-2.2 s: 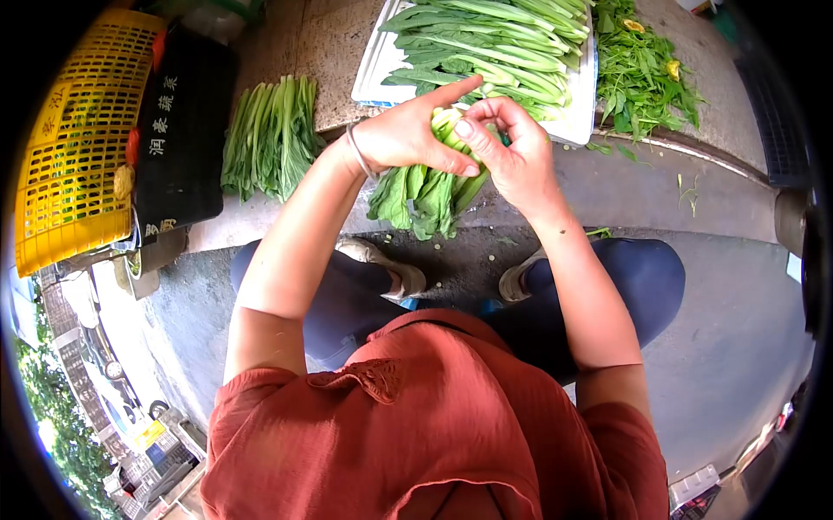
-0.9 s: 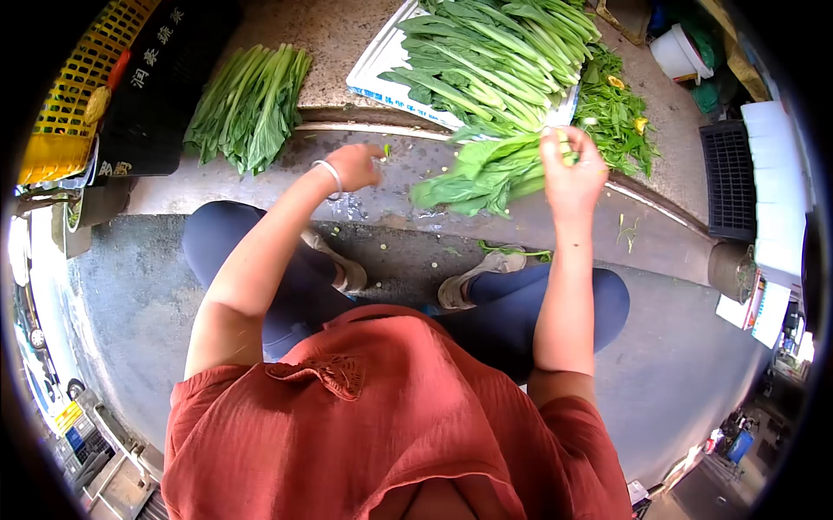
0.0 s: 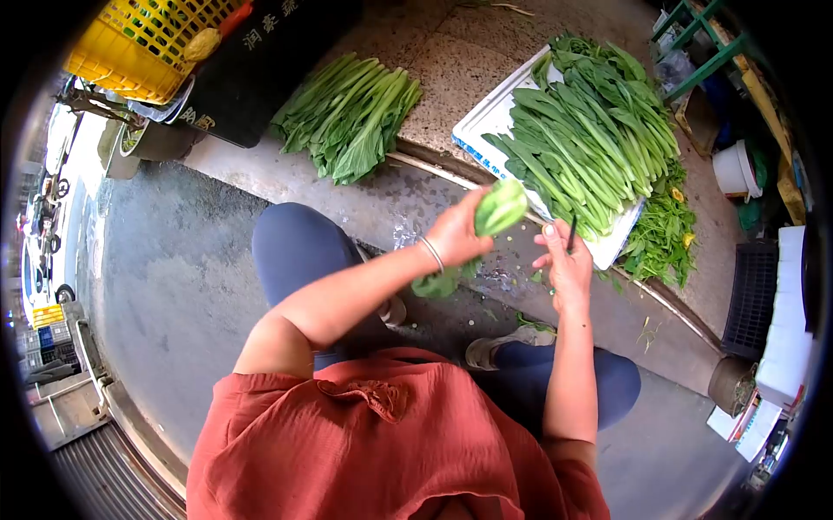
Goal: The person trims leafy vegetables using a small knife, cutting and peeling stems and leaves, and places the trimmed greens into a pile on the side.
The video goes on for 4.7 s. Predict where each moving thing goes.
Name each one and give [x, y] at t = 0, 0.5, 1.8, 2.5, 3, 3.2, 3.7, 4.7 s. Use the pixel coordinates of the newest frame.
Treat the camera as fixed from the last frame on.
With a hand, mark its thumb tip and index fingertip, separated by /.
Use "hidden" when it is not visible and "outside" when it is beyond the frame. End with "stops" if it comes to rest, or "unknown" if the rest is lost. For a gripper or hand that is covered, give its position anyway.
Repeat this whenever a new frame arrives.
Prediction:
small green-handled knife: [571, 235] [613, 244] [625, 238] [624, 241] [628, 235] [629, 246] hidden hidden
bunch of leafy green stalks: [476, 234] [367, 123] hidden hidden hidden hidden hidden hidden
bunch of leafy green stalks: hidden hidden [616, 230] [590, 184] [602, 216] [601, 213] [590, 180] [613, 193]
left hand: [485, 239]/[487, 188] [385, 112]/[372, 72] [621, 237]/[620, 237] [595, 198]/[599, 183] [615, 234]/[616, 216] [623, 222]/[618, 208] [610, 208]/[620, 194] [622, 205]/[630, 190]
right hand: [547, 226]/[550, 226] [602, 227]/[595, 220] [629, 251]/[622, 233] [627, 248]/[621, 233] [630, 244]/[628, 225] [628, 247]/[624, 233] [640, 253]/[625, 247] [635, 243]/[631, 233]

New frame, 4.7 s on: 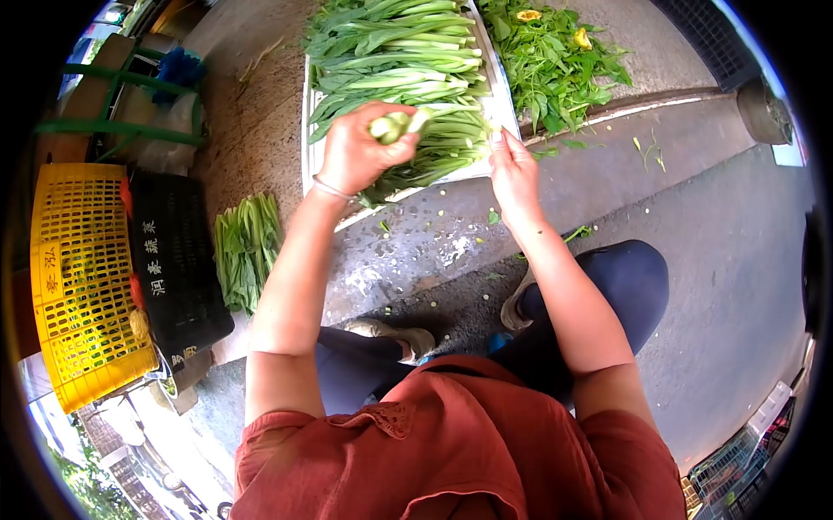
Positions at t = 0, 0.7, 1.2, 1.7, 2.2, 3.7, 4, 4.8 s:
small green-handled knife: hidden [430, 80] [413, 233] [383, 270] [408, 250] [427, 146] [498, 89] [538, 111]
bunch of leafy green stalks: [392, 140] [256, 255] [353, 307] [359, 313] [367, 314] [237, 257] [246, 251] hidden
left hand: [411, 137]/[407, 112] [213, 236]/[212, 223] [380, 288]/[369, 262] [385, 292]/[374, 272] [393, 297]/[385, 266] [234, 240]/[209, 222] [248, 231]/[213, 232] [439, 70]/[439, 58]
right hand: [486, 134]/[483, 122] [402, 94]/[415, 90] [386, 259]/[381, 243] [383, 288]/[375, 251] [379, 276]/[387, 236] [398, 161]/[411, 148] [458, 100]/[467, 88] [527, 82]/[516, 81]

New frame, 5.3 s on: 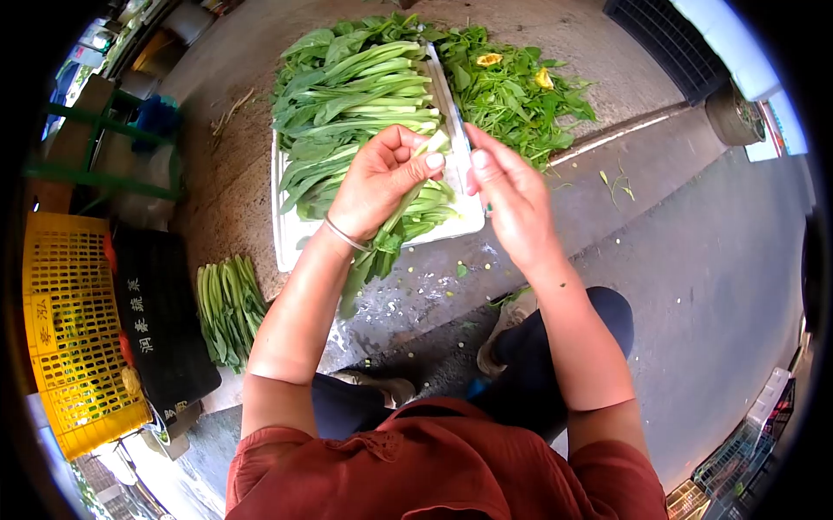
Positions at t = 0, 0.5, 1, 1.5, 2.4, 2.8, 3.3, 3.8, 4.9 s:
small green-handled knife: [474, 165] [509, 169] [509, 159] [476, 118] [472, 96] [438, 129] [484, 115] [528, 173] hidden
bunch of leafy green stalks: [394, 214] [402, 182] [361, 101] [421, 127] [359, 63] [347, 167] [355, 199] [370, 174] [389, 273]
left hand: [436, 157]/[433, 148] [435, 121]/[429, 117] [415, 88]/[404, 69] [466, 128]/[461, 121] [392, 45]/[376, 29] [406, 106]/[391, 95] [407, 138]/[394, 118] [429, 183]/[413, 156] [437, 232]/[420, 173]
right hand: [479, 155]/[469, 132] [501, 140]/[482, 129] [508, 124]/[500, 110] [480, 127]/[469, 109] [475, 104]/[456, 102] [433, 138]/[447, 95] [489, 126]/[471, 103] [533, 124]/[520, 127] [393, 194]/[403, 166]

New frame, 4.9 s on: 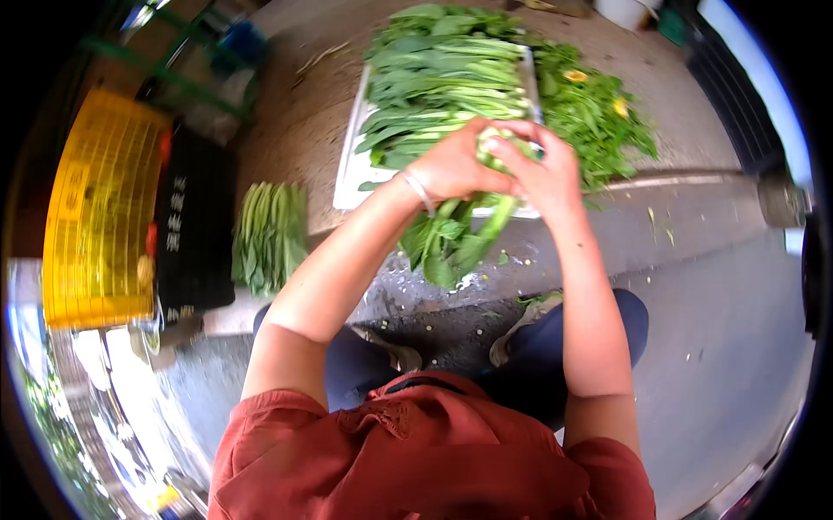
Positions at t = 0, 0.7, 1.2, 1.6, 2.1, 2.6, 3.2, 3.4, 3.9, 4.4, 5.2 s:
small green-handled knife: hidden [470, 170] [504, 148] [552, 158] [578, 168] [521, 129] [544, 160] [573, 170] [580, 169] [541, 110] [511, 139]
bunch of leafy green stalks: [462, 214] [432, 248] [309, 226] hidden hidden hidden hidden hidden hidden hidden hidden
bunch of leafy green stalks: hidden hidden hidden hidden [458, 100] [484, 138] [454, 156] [445, 116] [459, 116] [430, 74] [460, 129]
left hand: [516, 189]/[511, 140] [458, 250]/[422, 196] [325, 212]/[290, 190] [456, 99]/[463, 89] [484, 99]/[473, 95] [512, 146]/[505, 136] [498, 124]/[494, 120] [491, 110]/[476, 93] [492, 124]/[505, 94] [465, 80]/[441, 46] [485, 149]/[484, 105]
right hand: [489, 145]/[499, 129] [436, 178]/[445, 181] [472, 145]/[482, 142] [550, 120]/[552, 111] [587, 126]/[581, 116] [530, 130]/[519, 114] [546, 129]/[533, 124] [579, 129]/[569, 129] [591, 130]/[579, 133] [545, 119]/[537, 104] [504, 144]/[515, 96]

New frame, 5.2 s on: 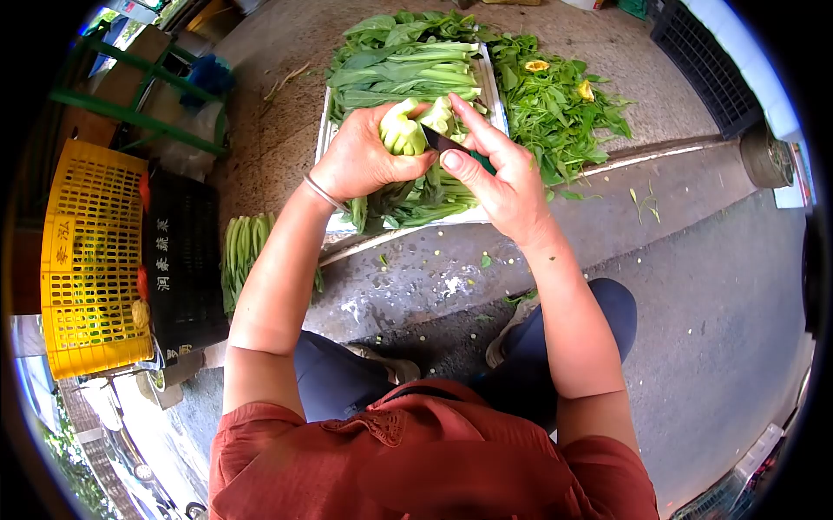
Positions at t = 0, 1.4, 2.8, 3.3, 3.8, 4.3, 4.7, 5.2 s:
small green-handled knife: [456, 148] hidden hidden [463, 150] [533, 176] [492, 134] [453, 151] [492, 140]
bunch of leafy green stalks: [406, 146] [380, 155] hidden hidden hidden hidden hidden hidden
bunch of leafy green stalks: hidden hidden hidden [415, 168] [424, 139] [389, 144] [398, 159] [379, 162]
left hand: [433, 162]/[430, 115] [402, 169]/[383, 133] [435, 138]/[433, 117] [451, 161]/[445, 147] [451, 145]/[437, 116] [428, 135]/[420, 121] [441, 154]/[427, 136] [414, 123]/[403, 109]
right hand: [447, 156]/[456, 101] [523, 122]/[531, 95] [525, 137]/[535, 119] [466, 157]/[469, 135] [528, 136]/[524, 133] [492, 141]/[491, 130] [448, 157]/[454, 126] [468, 144]/[486, 133]

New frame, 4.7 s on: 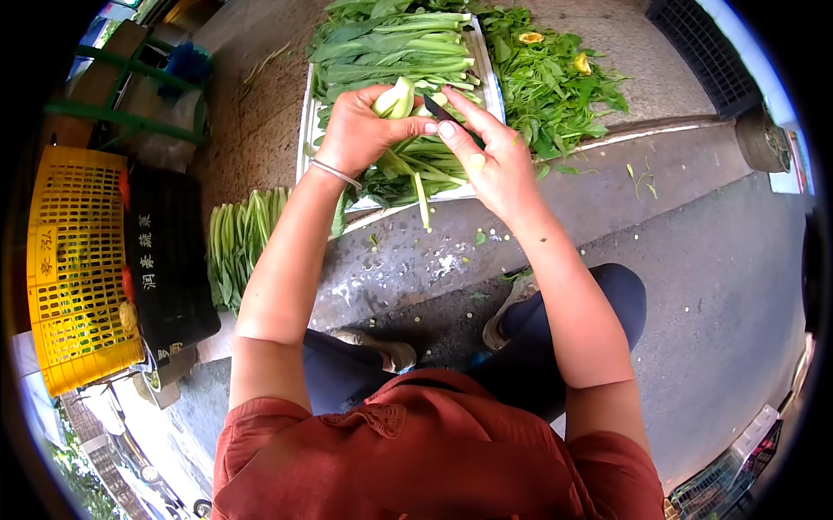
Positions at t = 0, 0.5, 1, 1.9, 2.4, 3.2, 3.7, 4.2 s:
small green-handled knife: [449, 120] [491, 109] [465, 144] [451, 142] [398, 222] [400, 222] [387, 230] [412, 208]
bunch of leafy green stalks: [388, 130] [367, 135] [345, 141] [272, 251] [353, 282] [347, 294] [368, 310] [386, 284]
left hand: [436, 124]/[419, 105] [405, 91]/[392, 77] [350, 66]/[335, 66] [257, 192]/[253, 187] [388, 265]/[375, 243] [364, 256]/[365, 243] [394, 274]/[398, 249] [418, 269]/[409, 234]
right hand: [445, 126]/[450, 93] [465, 112]/[483, 102] [433, 145]/[437, 144] [428, 160]/[429, 154] [384, 246]/[382, 237] [389, 234]/[394, 222] [378, 252]/[384, 213] [386, 220]/[394, 210]

